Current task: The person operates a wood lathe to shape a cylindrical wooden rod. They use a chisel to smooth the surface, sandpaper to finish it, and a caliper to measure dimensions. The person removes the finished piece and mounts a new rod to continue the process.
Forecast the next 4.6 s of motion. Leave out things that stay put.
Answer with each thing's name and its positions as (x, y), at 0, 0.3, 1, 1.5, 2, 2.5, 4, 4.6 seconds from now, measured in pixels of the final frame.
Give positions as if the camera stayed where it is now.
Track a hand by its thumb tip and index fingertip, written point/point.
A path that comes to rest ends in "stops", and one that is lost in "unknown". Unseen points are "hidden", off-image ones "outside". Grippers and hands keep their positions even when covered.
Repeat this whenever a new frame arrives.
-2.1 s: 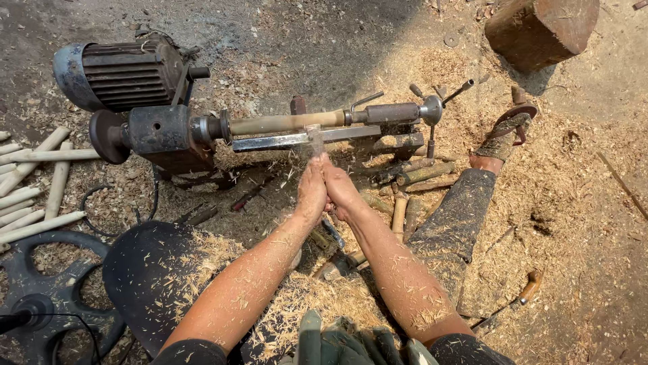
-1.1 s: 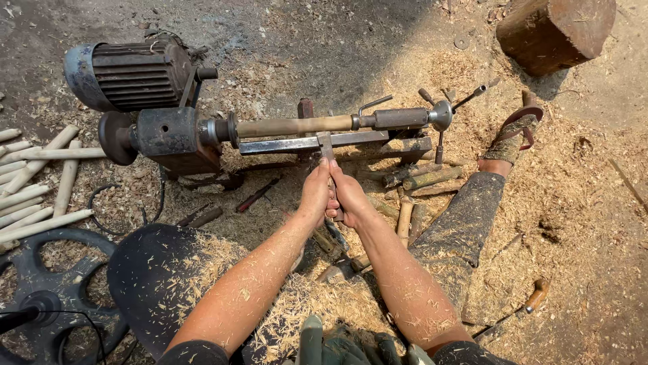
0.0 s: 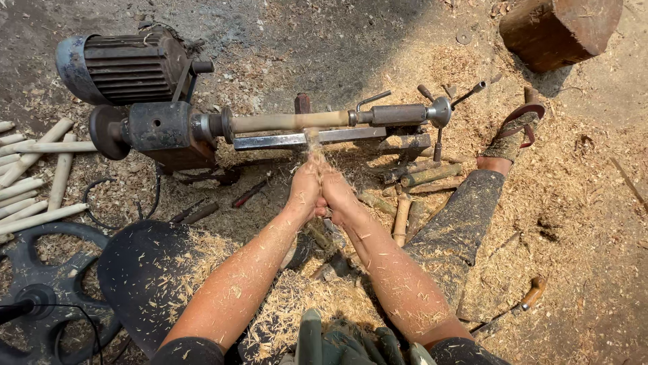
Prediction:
flat metal chisel: (317, 156) (320, 158) (313, 157) (323, 156) (330, 155) (334, 156) (339, 152) (342, 155)
left hand: (316, 160)/(327, 172) (318, 160)/(327, 170) (315, 157)/(325, 167) (320, 155)/(331, 166) (326, 156)/(338, 168) (329, 151)/(341, 162) (334, 148)/(344, 161) (339, 152)/(351, 166)
right hand: (320, 165)/(310, 180) (326, 161)/(312, 176) (322, 169)/(314, 169) (332, 160)/(321, 171) (340, 159)/(330, 171) (342, 160)/(330, 172) (347, 158)/(335, 170) (347, 159)/(342, 172)

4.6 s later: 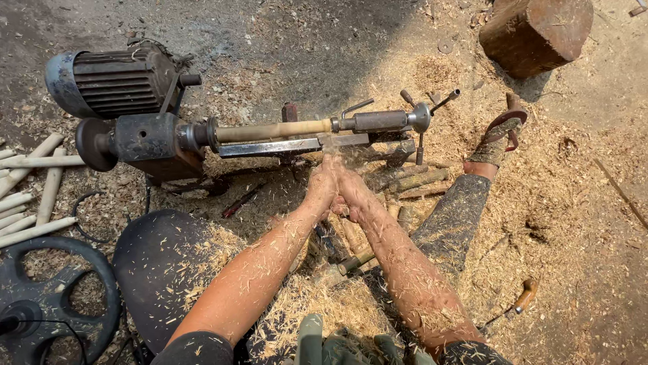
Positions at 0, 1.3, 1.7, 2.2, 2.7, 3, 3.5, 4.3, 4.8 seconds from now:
flat metal chisel: (331, 160) (332, 161) (328, 161) (308, 164) (276, 171) (262, 171) (251, 174) (249, 177) (277, 170)
left hand: (327, 157)/(341, 170) (327, 154)/(340, 169) (323, 153)/(336, 165) (304, 159)/(317, 175) (273, 166)/(287, 183) (258, 169)/(277, 185) (249, 175)/(266, 189) (245, 175)/(262, 189) (273, 170)/(289, 185)
right hand: (335, 163)/(332, 178) (341, 159)/(329, 178) (335, 154)/(323, 176) (315, 162)/(305, 181) (281, 170)/(269, 186) (266, 173)/(255, 187) (255, 178)/(246, 185) (246, 182)/(246, 180) (280, 178)/(269, 187)

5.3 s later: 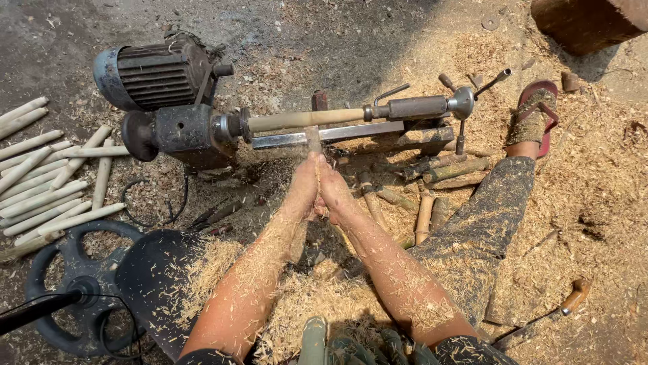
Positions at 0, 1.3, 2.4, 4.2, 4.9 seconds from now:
flat metal chisel: (315, 153) (353, 149) (336, 152) (286, 165) (314, 160)
left hand: (313, 151)/(326, 169) (348, 149)/(359, 162) (341, 155)/(352, 163) (299, 168)/(296, 174) (321, 169)/(311, 168)
right hand: (323, 157)/(309, 168) (362, 154)/(351, 169) (348, 157)/(337, 170) (284, 171)/(276, 184) (334, 179)/(338, 183)

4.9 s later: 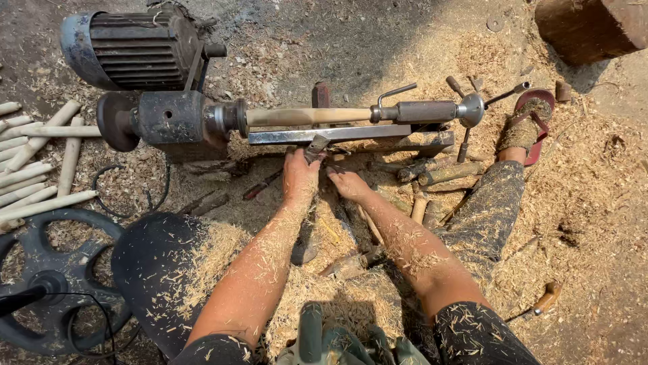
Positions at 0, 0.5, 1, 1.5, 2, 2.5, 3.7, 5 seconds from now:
flat metal chisel: (313, 153) (313, 163) (315, 164) (320, 177) (337, 161) (341, 157) (349, 152) (364, 156)
left hand: (320, 163)/(309, 161) (318, 163)/(310, 161) (318, 170)/(310, 168) (329, 175)/(313, 178) (336, 146)/(345, 161) (340, 143)/(346, 160) (342, 146)/(349, 153) (357, 154)/(361, 160)
right hand: (329, 173)/(332, 176) (328, 173)/(346, 183) (327, 182)/(334, 177) (323, 187)/(328, 185) (343, 163)/(332, 182) (346, 161)/(338, 175) (355, 165)/(347, 167) (374, 168)/(371, 174)

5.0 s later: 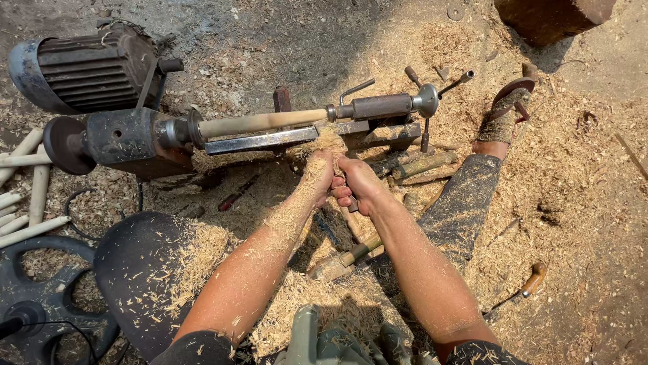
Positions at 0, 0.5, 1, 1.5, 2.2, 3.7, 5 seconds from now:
flat metal chisel: (332, 155) (332, 153) (307, 156) (278, 164) (259, 168) (240, 171) (252, 165)
left hand: (327, 153)/(333, 160) (329, 143)/(336, 154) (307, 145)/(318, 161) (279, 152)/(293, 165) (262, 157)/(280, 167) (241, 159)/(255, 173) (254, 152)/(269, 166)
right hand: (341, 165)/(338, 172) (339, 157)/(334, 170) (314, 165)/(308, 180) (284, 172)/(277, 190) (258, 180)/(246, 188) (239, 172)/(228, 185) (239, 170)/(237, 172)

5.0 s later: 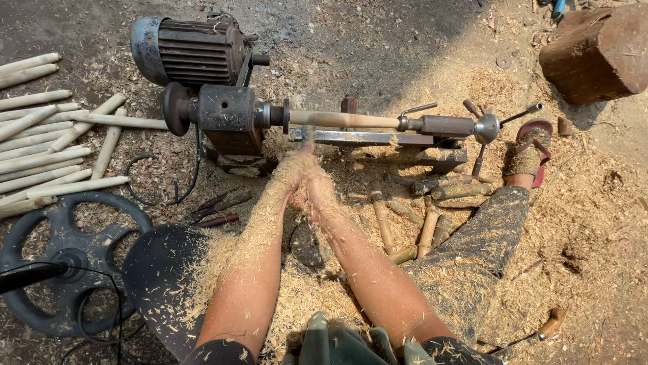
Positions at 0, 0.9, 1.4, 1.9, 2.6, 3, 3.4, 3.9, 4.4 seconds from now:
flat metal chisel: (308, 155) (328, 154) (333, 154) (343, 154) (361, 157) (382, 157) (375, 160) (339, 157) (315, 158)
left hand: (310, 145)/(317, 161) (332, 148)/(335, 162) (338, 148)/(338, 161) (346, 144)/(340, 157) (365, 144)/(358, 158) (387, 144)/(387, 169) (380, 148)/(382, 173) (343, 148)/(348, 167) (318, 146)/(325, 164)
right hand: (303, 155)/(294, 159) (334, 167)/(321, 176) (324, 168)/(320, 184) (350, 165)/(337, 168) (369, 169)/(358, 174) (389, 174)/(384, 177) (383, 177)/(374, 179) (347, 177)/(337, 180) (321, 174)/(310, 180)

